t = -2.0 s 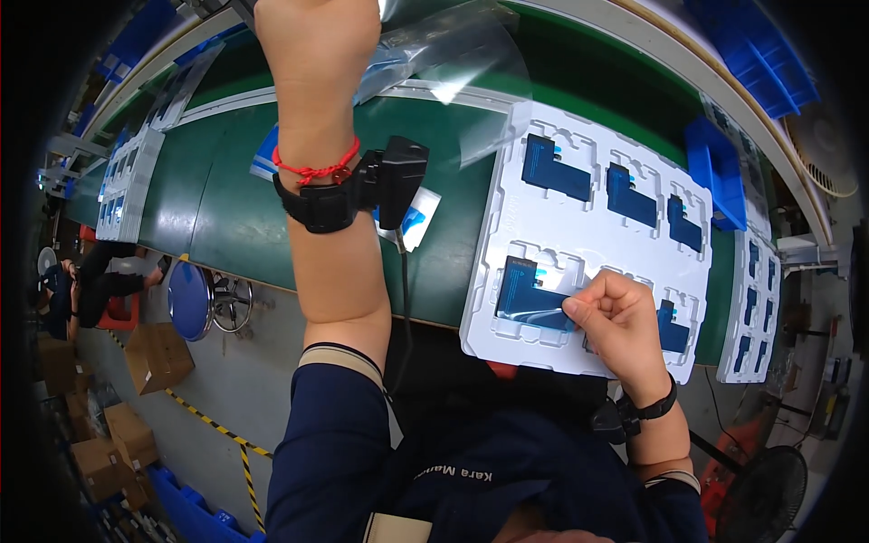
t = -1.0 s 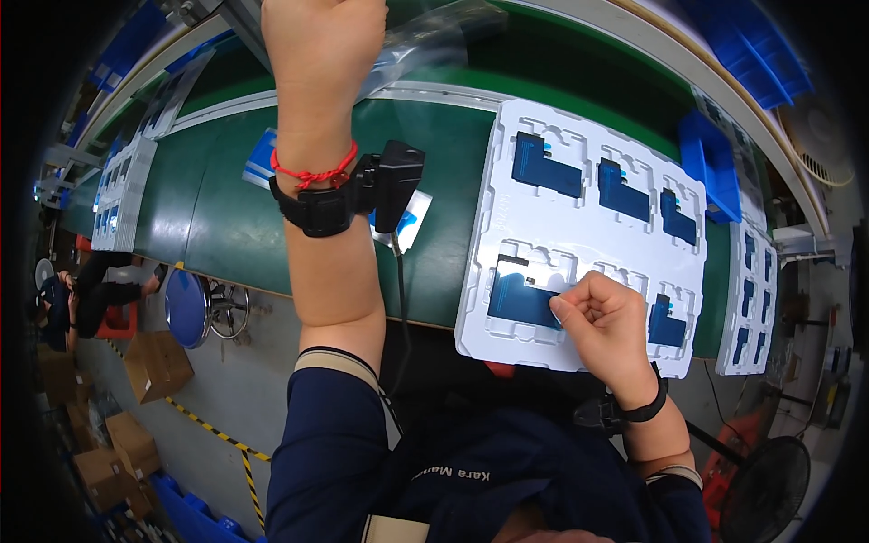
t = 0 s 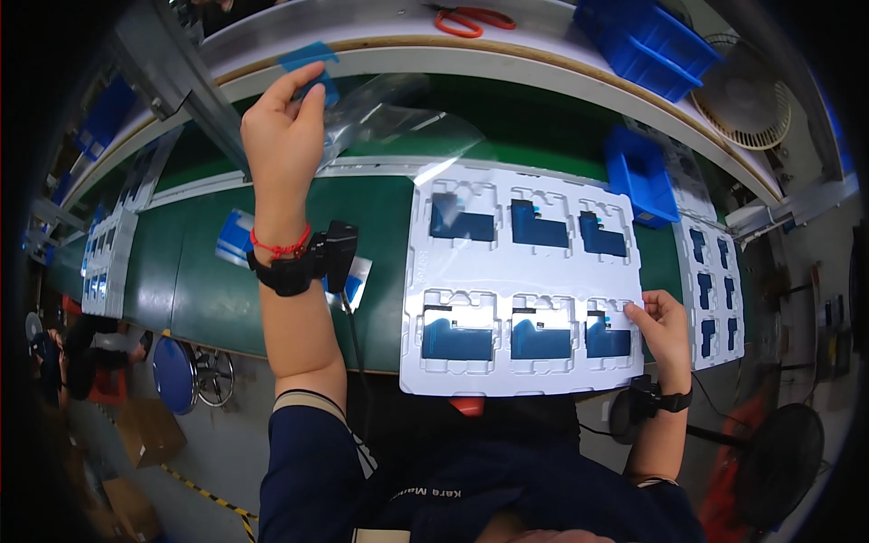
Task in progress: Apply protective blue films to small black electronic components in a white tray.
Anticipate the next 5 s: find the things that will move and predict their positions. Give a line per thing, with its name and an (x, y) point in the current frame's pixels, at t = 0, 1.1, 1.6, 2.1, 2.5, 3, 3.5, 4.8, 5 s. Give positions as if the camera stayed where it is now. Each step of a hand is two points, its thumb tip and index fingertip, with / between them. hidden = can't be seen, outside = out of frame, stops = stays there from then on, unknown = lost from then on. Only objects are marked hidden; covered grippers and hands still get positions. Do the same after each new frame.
white plastic tray of components: (530, 278) (527, 279) (559, 269) (729, 294) (709, 290) (713, 289) (713, 292) hidden hidden
blue protective film: (312, 71) (311, 74) (306, 79) (328, 71) (333, 78) (334, 74) (361, 73) hidden hidden
clear plastic backing strip: (407, 136) (341, 132) (339, 132) (361, 133) (360, 132) (366, 122) (391, 111) (508, 185) (508, 183)
left hand: (318, 89)/(317, 67) (311, 91)/(313, 70) (304, 93)/(306, 73) (328, 101)/(312, 60) (333, 106)/(319, 63) (337, 104)/(323, 60) (361, 105)/(349, 59) (499, 179)/(509, 120) (488, 175)/(513, 112)
right hand: (631, 307)/(636, 302) (632, 293)/(635, 282) (668, 321)/(666, 287) (738, 361)/(739, 350) (708, 348)/(710, 350) (725, 334)/(746, 343) (677, 216)/(699, 225) (507, 170)/(510, 153) (513, 160)/(514, 152)

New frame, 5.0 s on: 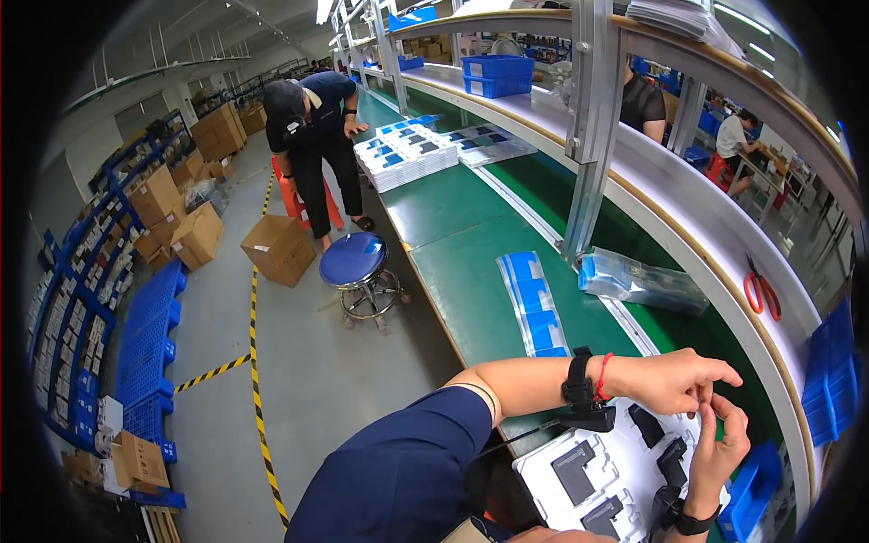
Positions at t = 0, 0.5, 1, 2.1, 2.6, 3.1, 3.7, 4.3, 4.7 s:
blue protective film: hidden hidden (715, 391) (762, 414) (725, 383) (720, 367) (719, 371) (727, 373) (750, 379)
clear plastic backing strip: (695, 421) (694, 421) (691, 405) (682, 336) (681, 392) (660, 398) (658, 402) (667, 403) (673, 401)
left hand: (693, 406)/(736, 381) (686, 400)/(736, 382) (688, 381)/(733, 366) (688, 313)/(702, 320) (719, 364)/(713, 357) (707, 369)/(707, 372) (708, 378)/(703, 381) (704, 380)/(702, 378) (701, 380)/(706, 371)
right hand: (709, 410)/(714, 406) (707, 409)/(709, 405) (730, 404)/(723, 405) (767, 409)/(765, 397) (734, 409)/(738, 395) (732, 407)/(749, 381) (728, 395)/(726, 398) (736, 396)/(732, 402) (758, 400)/(752, 404)

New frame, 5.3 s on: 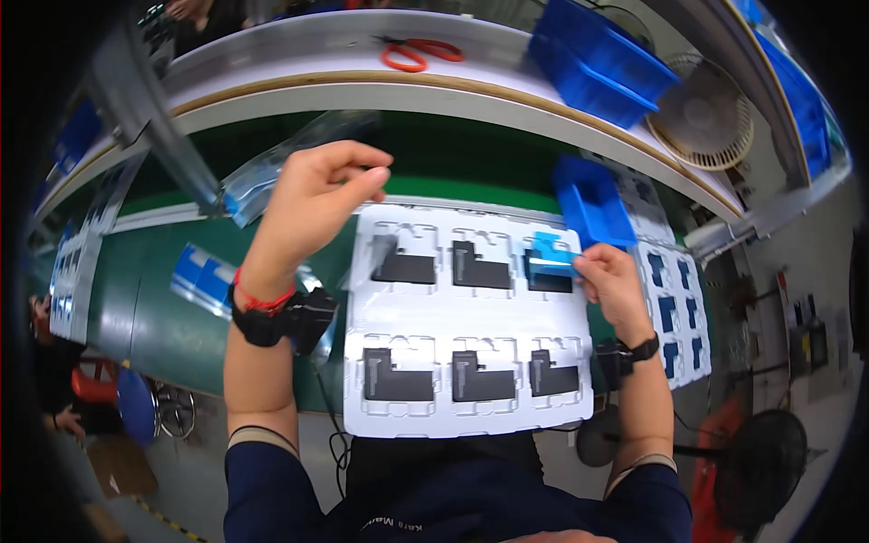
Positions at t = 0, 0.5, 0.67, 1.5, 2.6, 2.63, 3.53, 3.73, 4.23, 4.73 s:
blue protective film: (550, 255) (552, 274) stops
clear plastic backing strip: (364, 258) hidden hidden hidden (396, 254) (393, 261) hidden hidden hidden hidden
right hand: (576, 262)/(580, 265) (575, 274)/(581, 279) (574, 273)/(580, 280) (574, 276)/(579, 282) (582, 254)/(599, 236) (565, 259)/(581, 238) (486, 343)/(467, 303) (517, 310)/(510, 295) (671, 374)/(664, 368) (582, 408)/(582, 410)

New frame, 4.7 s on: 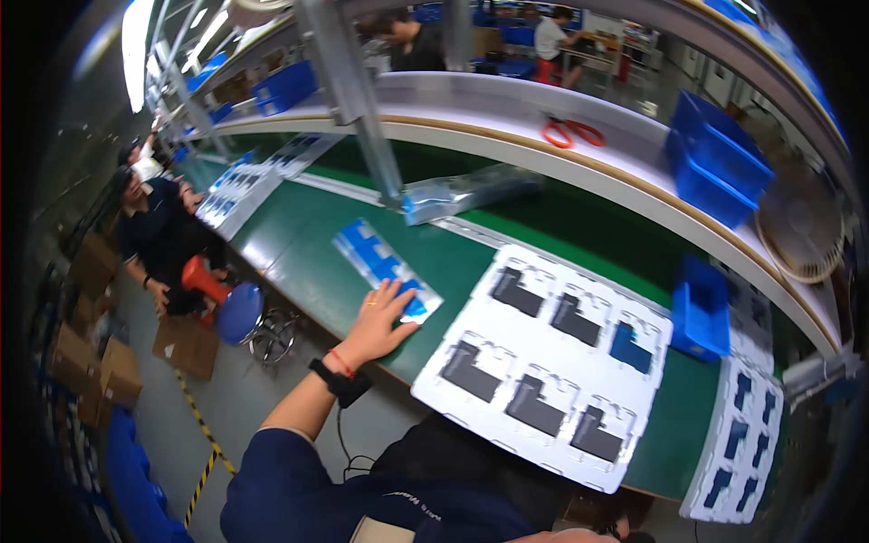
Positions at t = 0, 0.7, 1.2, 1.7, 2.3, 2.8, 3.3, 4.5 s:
clear strip with blue films: (405, 299) (401, 295) (359, 224) (527, 257) (585, 279) (582, 281) (514, 211) (544, 239)
blue protective film: hidden hidden hidden hidden hidden hidden (654, 263) (562, 282)
left hand: (414, 327)/(411, 291) (394, 309)/(398, 293) (353, 227)/(358, 216) (523, 261)/(533, 239) (553, 277)/(580, 246) (572, 282)/(571, 285) (545, 223)/(531, 237) (552, 268)/(546, 265)
right hand: (622, 517)/(621, 519) (614, 507)/(615, 512) (608, 536)/(615, 529) (629, 410)/(644, 371) (618, 288)/(619, 266) (627, 286)/(626, 273) (661, 271)/(680, 251) (584, 287)/(589, 286)

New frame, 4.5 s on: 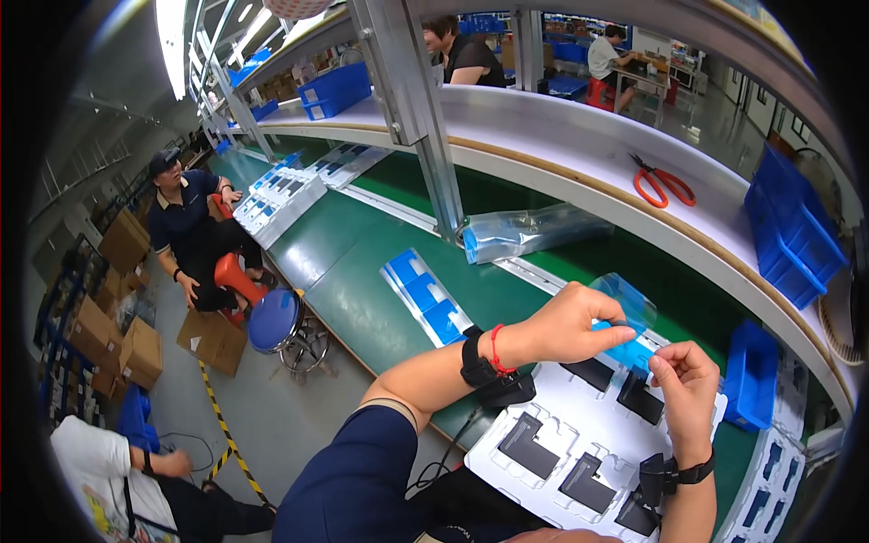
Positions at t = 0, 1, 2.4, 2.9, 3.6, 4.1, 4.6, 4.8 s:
clear strip with blue films: (621, 305) (597, 285) (580, 264) (583, 270) stops
blue protective film: (633, 353) (651, 327) (646, 390) (644, 393) stops
left hand: (626, 339)/(619, 333) (610, 312)/(603, 310) (591, 291)/(586, 282) (593, 294)/(591, 284) stops
right hand: (653, 359)/(658, 359) (677, 340)/(681, 345) (666, 401)/(667, 407) (665, 399)/(665, 406) (662, 403)/(663, 407) (659, 403)/(662, 408) (674, 411)/(683, 394) (666, 413)/(671, 401)

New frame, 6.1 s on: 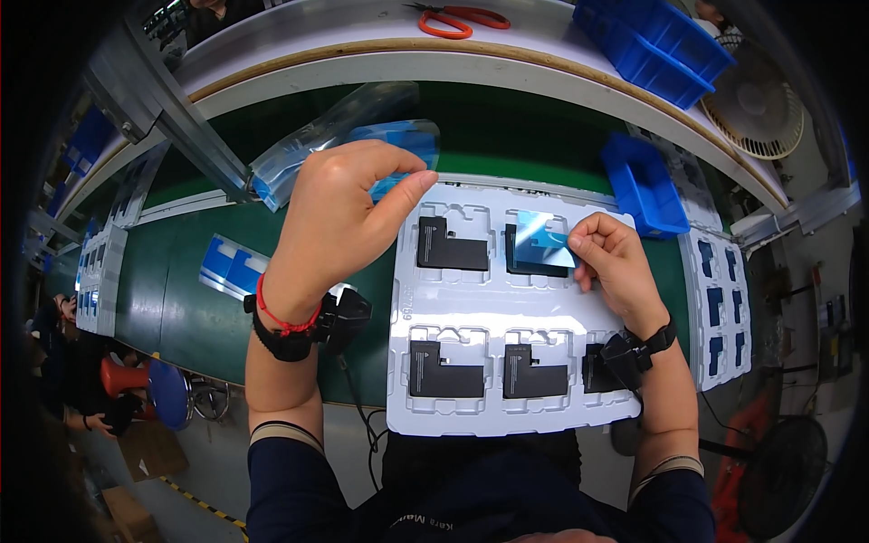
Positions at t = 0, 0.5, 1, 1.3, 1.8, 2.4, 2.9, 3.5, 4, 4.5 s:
clear strip with blue films: (396, 149) (398, 155) (395, 152) (396, 151) (399, 154) (471, 208) (468, 208) (460, 137) (499, 214) (333, 48)
blue protective film: (542, 240) (534, 249) (533, 252) (532, 254) (529, 254) (527, 264) stops
blue protective film: hidden hidden hidden hidden hidden hidden hidden (587, 180) (538, 152) (548, 165)
left hand: (422, 180)/(414, 171) (426, 183)/(418, 173) (426, 182)/(417, 172) (423, 184)/(414, 173) (426, 183)/(415, 175) (458, 225)/(472, 130) (490, 217)/(472, 230) (498, 199)/(469, 188) (494, 218)/(485, 205) (382, 116)/(355, 89)
right hand: (570, 241)/(572, 245) (561, 248)/(560, 249) (560, 249)/(559, 250) (557, 249)/(557, 252) (557, 255)/(566, 231) (501, 227)/(509, 183) (528, 221)/(528, 205) (583, 193)/(609, 142) (549, 203)/(550, 199) (583, 184)/(582, 189)

